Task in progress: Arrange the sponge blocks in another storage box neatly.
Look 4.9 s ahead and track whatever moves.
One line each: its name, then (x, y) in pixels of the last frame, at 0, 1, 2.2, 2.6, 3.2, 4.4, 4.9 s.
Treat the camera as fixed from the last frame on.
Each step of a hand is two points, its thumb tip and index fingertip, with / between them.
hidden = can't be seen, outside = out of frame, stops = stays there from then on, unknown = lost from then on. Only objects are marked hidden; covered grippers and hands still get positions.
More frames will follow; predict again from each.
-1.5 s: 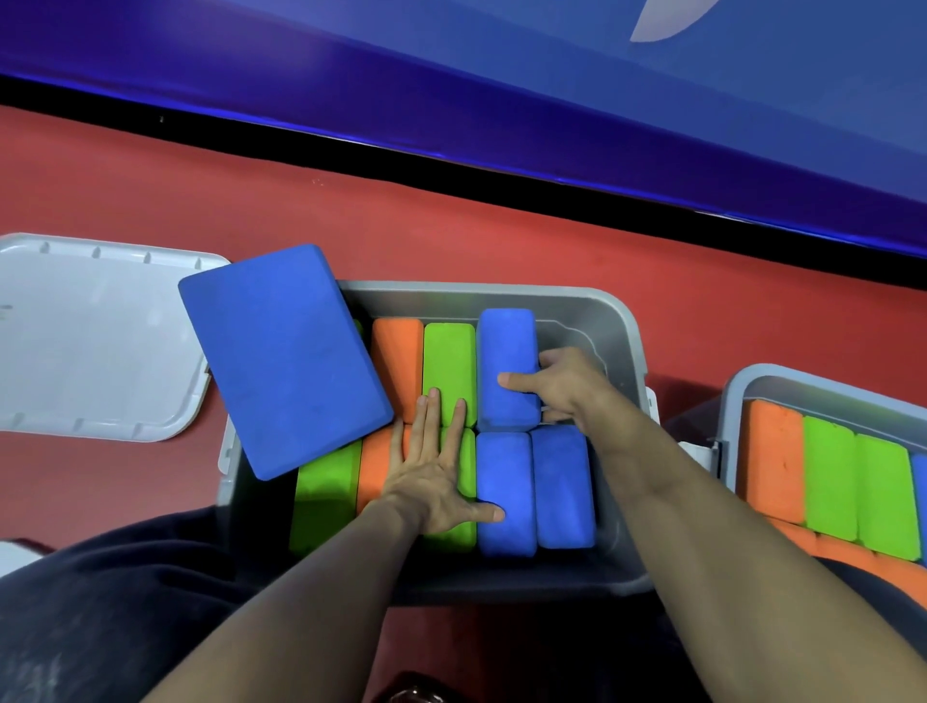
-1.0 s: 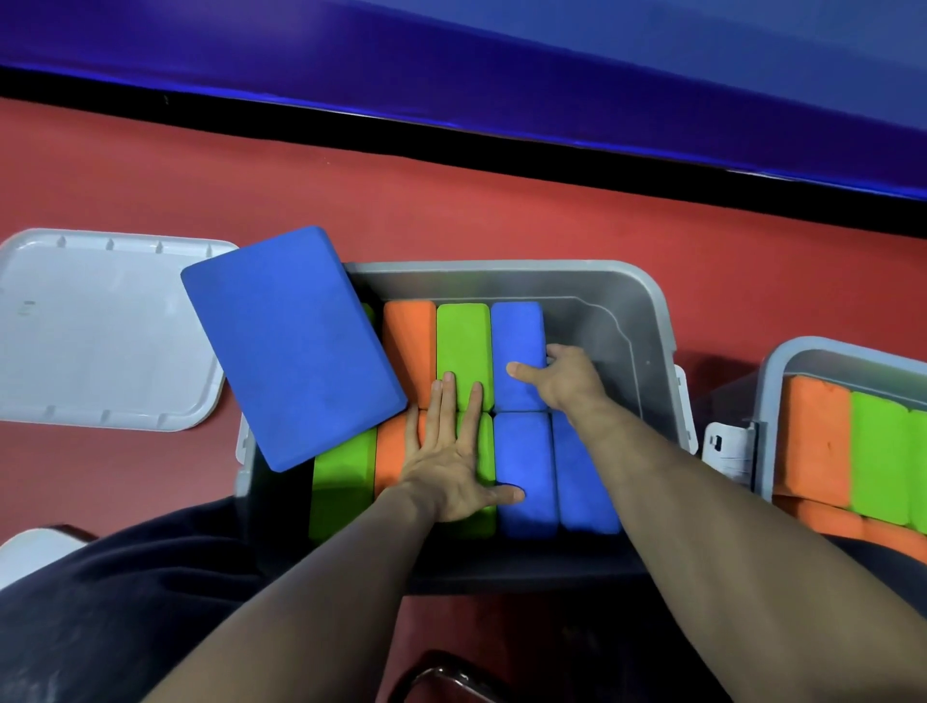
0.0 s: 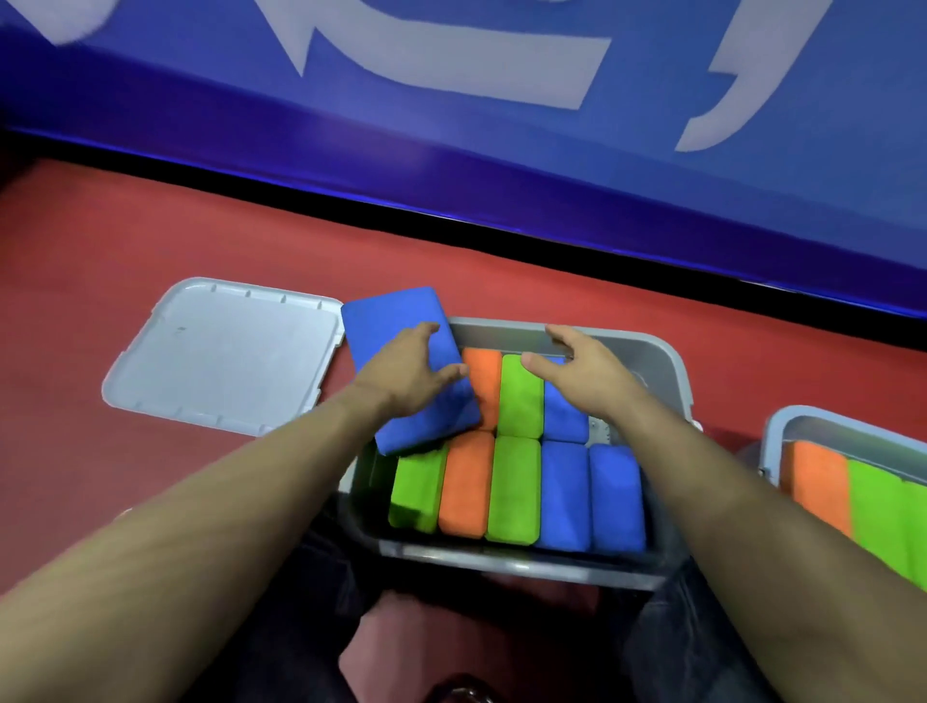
blue sponge block: (410, 365) (447, 336) (656, 358) (633, 374) (619, 383) (608, 401) (606, 401)
left hand: (463, 364)/(429, 320) (454, 345)/(404, 308) (638, 322)/(640, 328) (511, 380)/(483, 355) (449, 400)/(422, 403) (452, 401)/(411, 382) (450, 403)/(408, 388)
right hand: (520, 357)/(547, 327) (476, 335)/(498, 285) (651, 321)/(662, 327) (629, 343)/(635, 350) (610, 366)/(616, 368) (596, 394)/(612, 390) (598, 393)/(630, 391)

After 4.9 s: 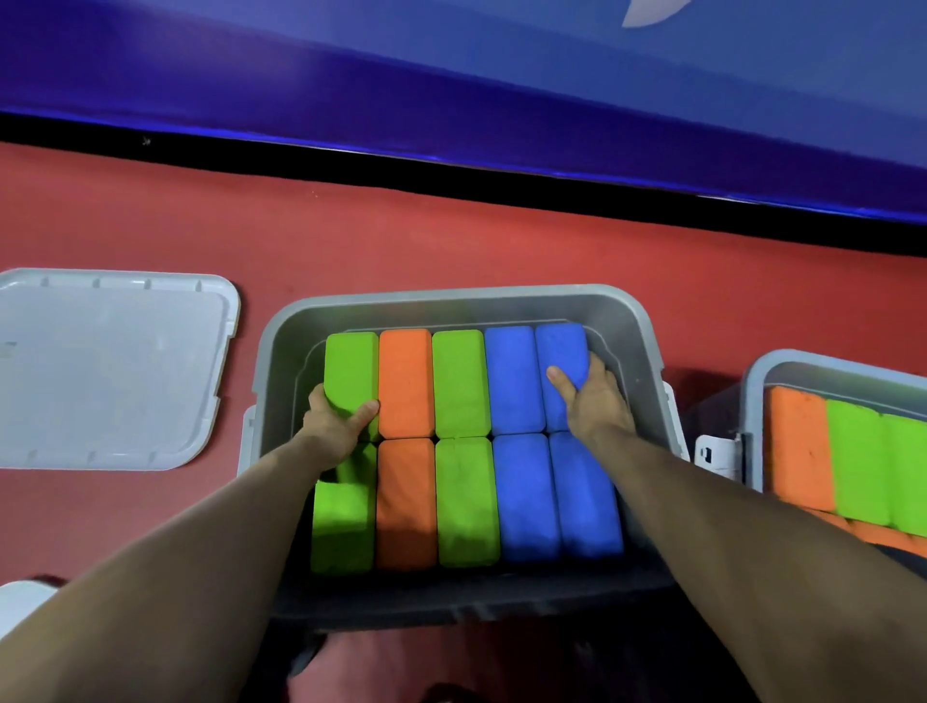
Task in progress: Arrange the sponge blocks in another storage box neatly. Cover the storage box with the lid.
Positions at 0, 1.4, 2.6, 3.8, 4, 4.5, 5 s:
blue sponge block: (563, 373) hidden hidden (588, 517) (588, 517) (588, 517) hidden
light grey plastic lid: (98, 368) (98, 368) (74, 350) outside outside (476, 222) (473, 394)
left hand: (376, 404)/(322, 389) (79, 441)/(61, 422) (132, 399)/(112, 415) unknown
right hand: (553, 366)/(589, 354) (136, 440)/(149, 369) (139, 369)/(144, 330) outside unknown

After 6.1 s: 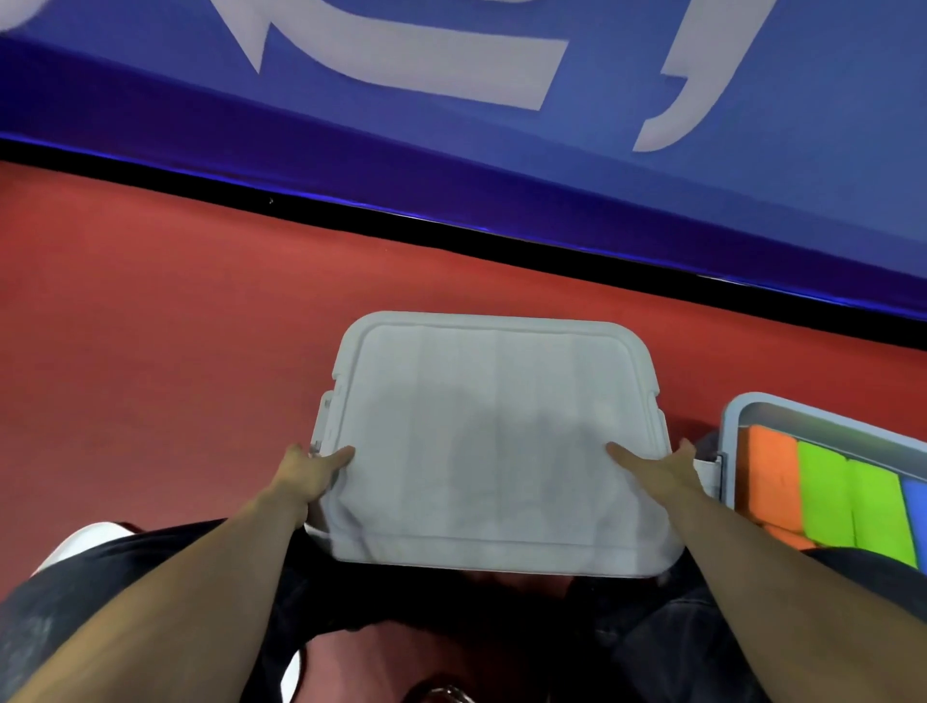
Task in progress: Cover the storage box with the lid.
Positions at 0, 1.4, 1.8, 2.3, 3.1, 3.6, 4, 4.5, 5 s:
light grey plastic lid: (495, 439) (495, 439) (494, 436) (500, 415) (556, 301) stops
grey storage box: (492, 486) (492, 486) (495, 485) (503, 464) (563, 359) (561, 395) (575, 408) stops
blue-grey storage box: (829, 490) (829, 490) (829, 490) (829, 490) (829, 490) (829, 490) (921, 589) (907, 602) (808, 618)
left hand: (355, 452)/(308, 454) (389, 468)/(313, 423) (383, 468)/(294, 456) (391, 447)/(324, 461) (455, 332)/(427, 338) (550, 364)/(502, 354) (623, 437)/(574, 419) (631, 485)/(592, 477) (605, 494)/(575, 523)
right hand: (608, 447)/(685, 438) (607, 449)/(666, 422) (604, 462)/(677, 463) (614, 459)/(687, 474) (661, 386)/(706, 374) (689, 464)/(734, 448) (670, 548)/(702, 556) (696, 544)/(689, 578) (630, 547)/(591, 581)

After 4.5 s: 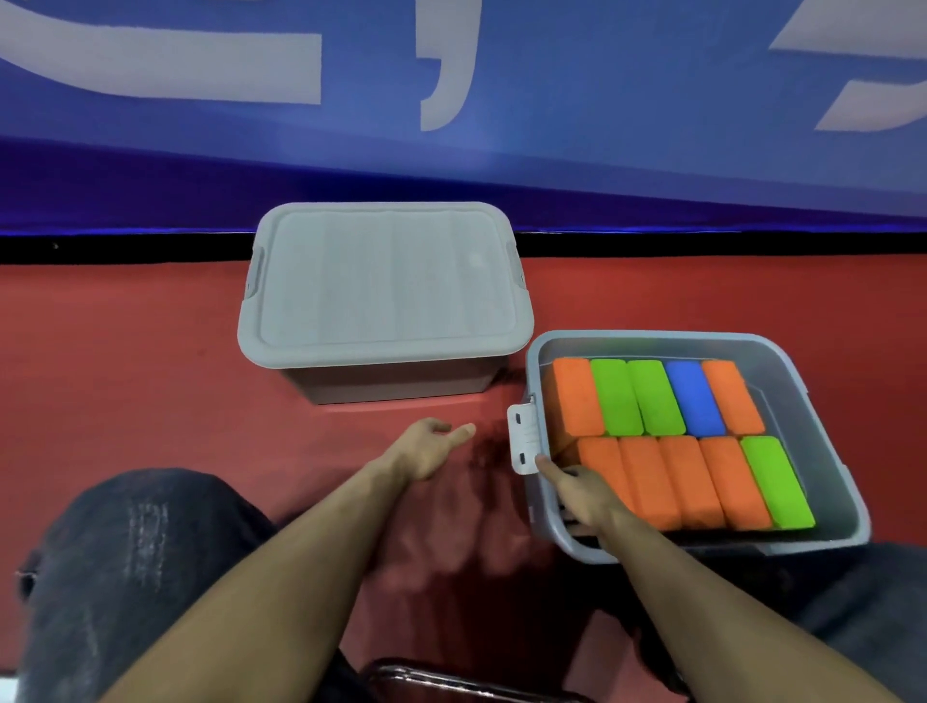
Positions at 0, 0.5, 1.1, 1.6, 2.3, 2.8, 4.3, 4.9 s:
blue-grey storage box: (688, 442) (627, 481) (544, 486) (442, 497) (423, 570) stops
left hand: (474, 423)/(450, 429) (453, 439)/(441, 473) (388, 425)/(399, 471) (281, 430)/(298, 478) (300, 448)/(263, 433) (92, 380)/(50, 342) outside outside
right hand: (535, 454)/(542, 484) (482, 475)/(465, 518) (507, 444)/(506, 460) (506, 421)/(523, 421) (394, 458)/(410, 410) (188, 401)/(210, 342) outside outside

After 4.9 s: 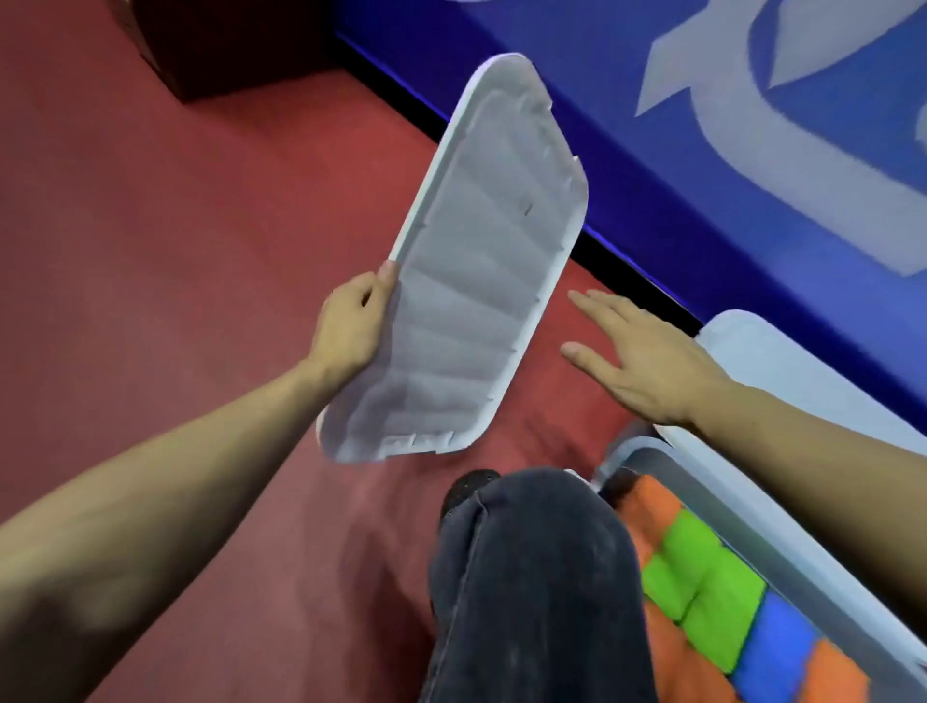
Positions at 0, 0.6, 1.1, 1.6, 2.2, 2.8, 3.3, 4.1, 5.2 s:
light grey plastic lid: (456, 268) hidden outside (869, 637) (834, 660) (824, 702) outside outside outside
left hand: (387, 261)/(371, 314) outside outside/(883, 681) (776, 691)/(742, 622) (640, 495)/(577, 456) (627, 509)/(574, 510) (621, 530)/(599, 545) (581, 531)/(546, 525) (582, 536)/(553, 502)
right hand: (566, 340)/(571, 291) outside outside outside outside outside outside outside outside

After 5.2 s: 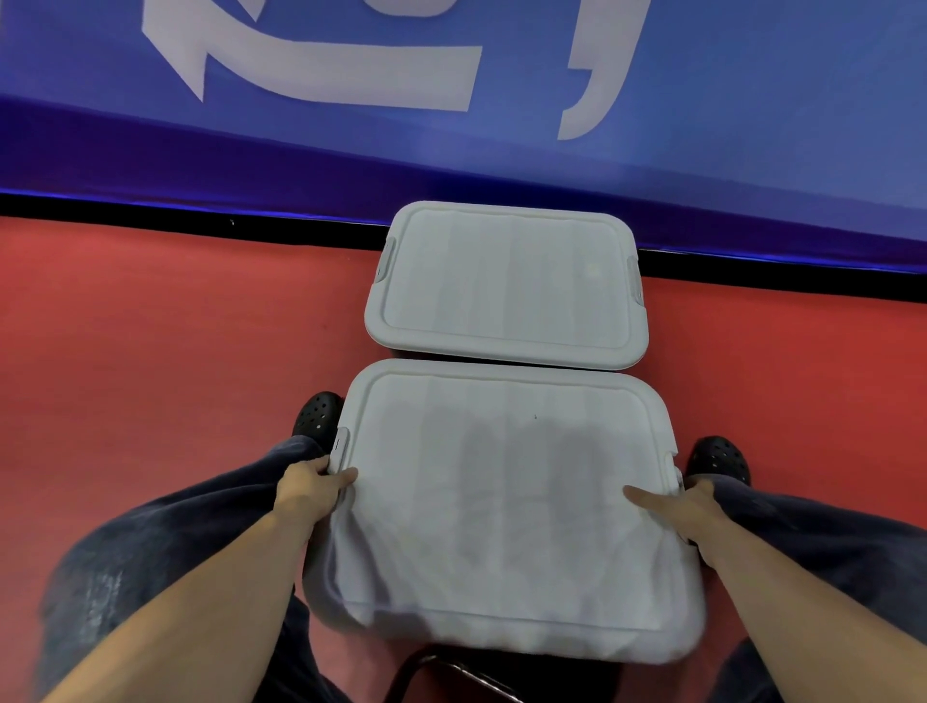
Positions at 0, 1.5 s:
left hand: (356, 472)/(332, 463) (392, 468)/(328, 445)
right hand: (623, 495)/(704, 482) (615, 483)/(668, 454)

